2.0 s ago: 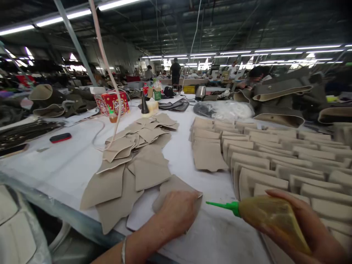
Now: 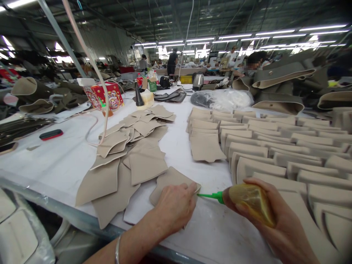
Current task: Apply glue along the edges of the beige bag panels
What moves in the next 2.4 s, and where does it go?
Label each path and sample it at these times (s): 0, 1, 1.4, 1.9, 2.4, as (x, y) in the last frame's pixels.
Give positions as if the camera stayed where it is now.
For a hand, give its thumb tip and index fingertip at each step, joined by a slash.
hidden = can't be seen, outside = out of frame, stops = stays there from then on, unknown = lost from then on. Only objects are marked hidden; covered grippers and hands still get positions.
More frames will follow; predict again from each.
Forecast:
glue bottle with green nozzle: (246, 201) (242, 217) (240, 222) (242, 222) (243, 212)
right hand: (239, 197)/(244, 182) (236, 216)/(238, 195) (235, 220)/(236, 199) (236, 225)/(237, 201) (237, 211)/(240, 192)

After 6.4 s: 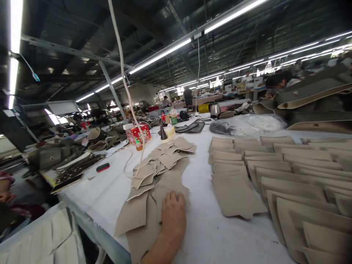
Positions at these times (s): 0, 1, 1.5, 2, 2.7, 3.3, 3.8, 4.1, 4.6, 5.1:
glue bottle with green nozzle: hidden hidden hidden outside (264, 256) (270, 254) (274, 256) (273, 251) outside outside
beige bag panel: (172, 194) (191, 244) (187, 238) (194, 239) stops
left hand: (180, 207)/(182, 196) outside/(201, 257) (193, 250)/(199, 246) (208, 236)/(215, 223) (209, 239)/(222, 239) (209, 240)/(218, 247) (210, 241)/(220, 244) (211, 240)/(222, 236) (210, 241)/(221, 232) (210, 240)/(219, 229)

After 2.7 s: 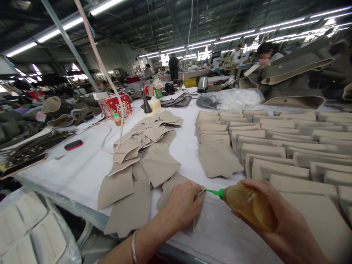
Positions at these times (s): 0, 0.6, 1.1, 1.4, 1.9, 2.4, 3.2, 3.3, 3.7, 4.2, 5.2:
glue bottle with green nozzle: (247, 204) (251, 201) (252, 201) (252, 198) (250, 215) (252, 216) (250, 226) (251, 222) (251, 219) (249, 226) (254, 204)
left hand: (196, 197)/(207, 195) (197, 198)/(203, 201) (197, 198)/(205, 199) (198, 197)/(207, 193) (197, 199)/(206, 190) (197, 198)/(204, 188) (197, 199)/(200, 181) (197, 198)/(200, 182) (197, 198)/(203, 189) stops
right hand: (237, 207)/(242, 186) (241, 204)/(247, 184) (243, 203)/(249, 184) (244, 202)/(250, 184) (244, 213)/(246, 192) (243, 221)/(245, 198) (244, 227)/(242, 202) (245, 226)/(244, 202) (246, 224)/(247, 201) (244, 226)/(242, 201) (247, 207)/(253, 189)

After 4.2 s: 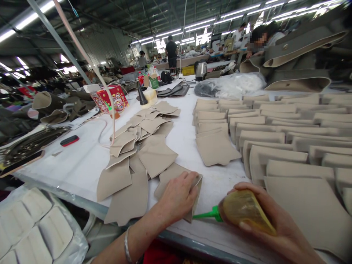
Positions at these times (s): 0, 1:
glue bottle with green nozzle: (244, 210) (250, 189)
right hand: (239, 211)/(238, 187) (242, 193)/(249, 175)

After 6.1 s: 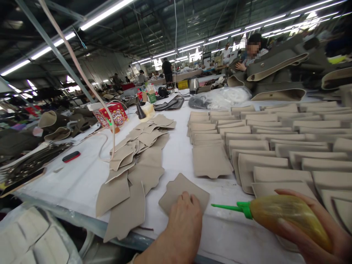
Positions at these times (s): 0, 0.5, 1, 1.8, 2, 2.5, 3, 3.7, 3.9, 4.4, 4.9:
glue bottle with green nozzle: hidden hidden hidden (240, 198) (241, 200) (244, 196) (244, 198) (246, 208) (244, 213) (241, 226) (245, 217)
left hand: (193, 215)/(195, 206) (201, 217)/(196, 201) (191, 201)/(197, 198) (192, 199)/(198, 198) (192, 200)/(199, 198) (193, 200)/(200, 197) (193, 200)/(202, 192) (192, 198)/(201, 190) stops

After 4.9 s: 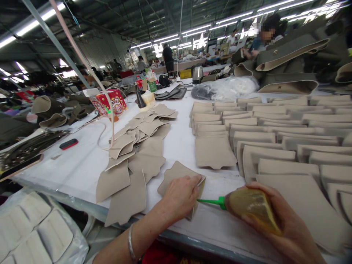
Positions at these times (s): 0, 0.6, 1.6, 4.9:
glue bottle with green nozzle: (250, 208) (248, 206) (249, 196) hidden
beige bag panel: (181, 186) (181, 186) (180, 186) (216, 158)
beige bag panel: (128, 199) (128, 199) (128, 199) (118, 206)
left hand: (196, 186)/(202, 179) (196, 185)/(203, 180) (196, 186)/(203, 180) (136, 206)/(136, 192)
right hand: (241, 212)/(245, 191) (242, 203)/(245, 183) (241, 201)/(246, 181) unknown

